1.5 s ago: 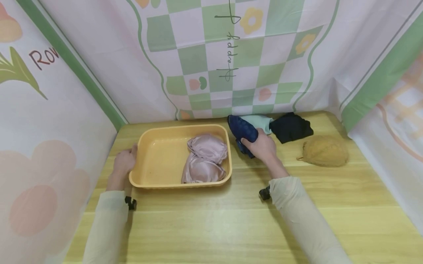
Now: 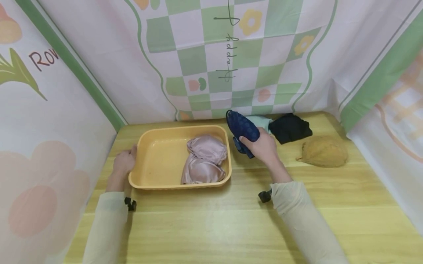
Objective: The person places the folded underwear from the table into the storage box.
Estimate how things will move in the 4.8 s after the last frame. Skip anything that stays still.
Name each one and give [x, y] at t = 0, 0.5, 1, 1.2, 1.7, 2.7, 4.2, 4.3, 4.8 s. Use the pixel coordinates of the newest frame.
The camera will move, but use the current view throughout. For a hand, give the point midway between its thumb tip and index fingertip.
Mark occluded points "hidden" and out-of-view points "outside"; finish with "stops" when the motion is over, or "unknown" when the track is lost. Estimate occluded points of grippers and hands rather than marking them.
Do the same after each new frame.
navy blue folded bra: [243, 131] [242, 131] [238, 130] [235, 131] [228, 134] [218, 141] [206, 150] [205, 150] [201, 152]
right hand: [257, 132] [255, 133] [252, 133] [249, 133] [243, 136] [233, 141] [221, 149] [221, 150] [217, 154]

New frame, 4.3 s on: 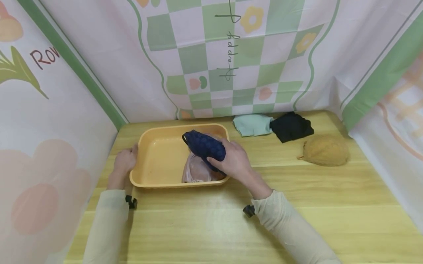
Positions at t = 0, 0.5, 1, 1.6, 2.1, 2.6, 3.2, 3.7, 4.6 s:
navy blue folded bra: [206, 149] [201, 151] [200, 164] stops
right hand: [221, 149] [218, 152] [215, 161] [220, 154] [228, 147] [234, 145] [240, 143] [248, 141] [257, 140]

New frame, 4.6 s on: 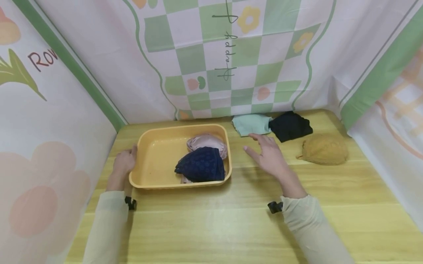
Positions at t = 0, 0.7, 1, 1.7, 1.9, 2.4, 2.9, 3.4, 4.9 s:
right hand: [256, 140] [264, 139] [267, 138] [274, 137] [276, 137] [281, 135] [286, 135] [292, 136] [314, 135]

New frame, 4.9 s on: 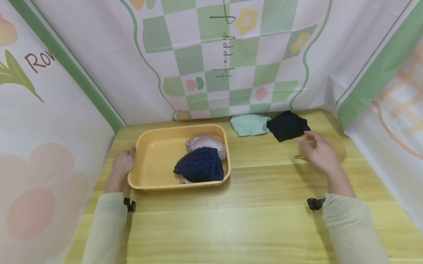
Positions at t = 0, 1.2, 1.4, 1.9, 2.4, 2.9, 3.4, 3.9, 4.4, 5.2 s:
mustard yellow folded bra: [323, 148] [323, 148] [323, 148] [321, 147] [320, 147] [316, 147] [312, 145] [309, 138] [301, 132] [283, 129]
right hand: [311, 134] [329, 136] [329, 137] [332, 142] [332, 147] [327, 148] [322, 147] [319, 143] [310, 140] [290, 135]

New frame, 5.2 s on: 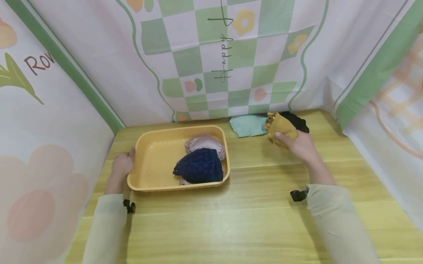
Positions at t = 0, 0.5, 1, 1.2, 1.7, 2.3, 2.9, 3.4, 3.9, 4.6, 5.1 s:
mustard yellow folded bra: [282, 130] [271, 130] [263, 130] [259, 130] [249, 128] [238, 127] [228, 126] [217, 127] [209, 128] [201, 137] [201, 141]
right hand: [288, 136] [276, 135] [269, 134] [264, 133] [256, 134] [244, 132] [233, 131] [226, 134] [219, 132] [215, 138] [215, 142]

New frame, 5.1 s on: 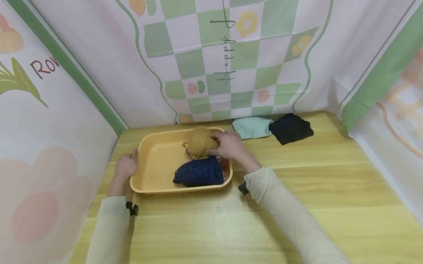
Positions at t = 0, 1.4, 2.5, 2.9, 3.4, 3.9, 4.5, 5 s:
right hand: [217, 144] [226, 132] [245, 124] [252, 122] [255, 122] [257, 121] stops

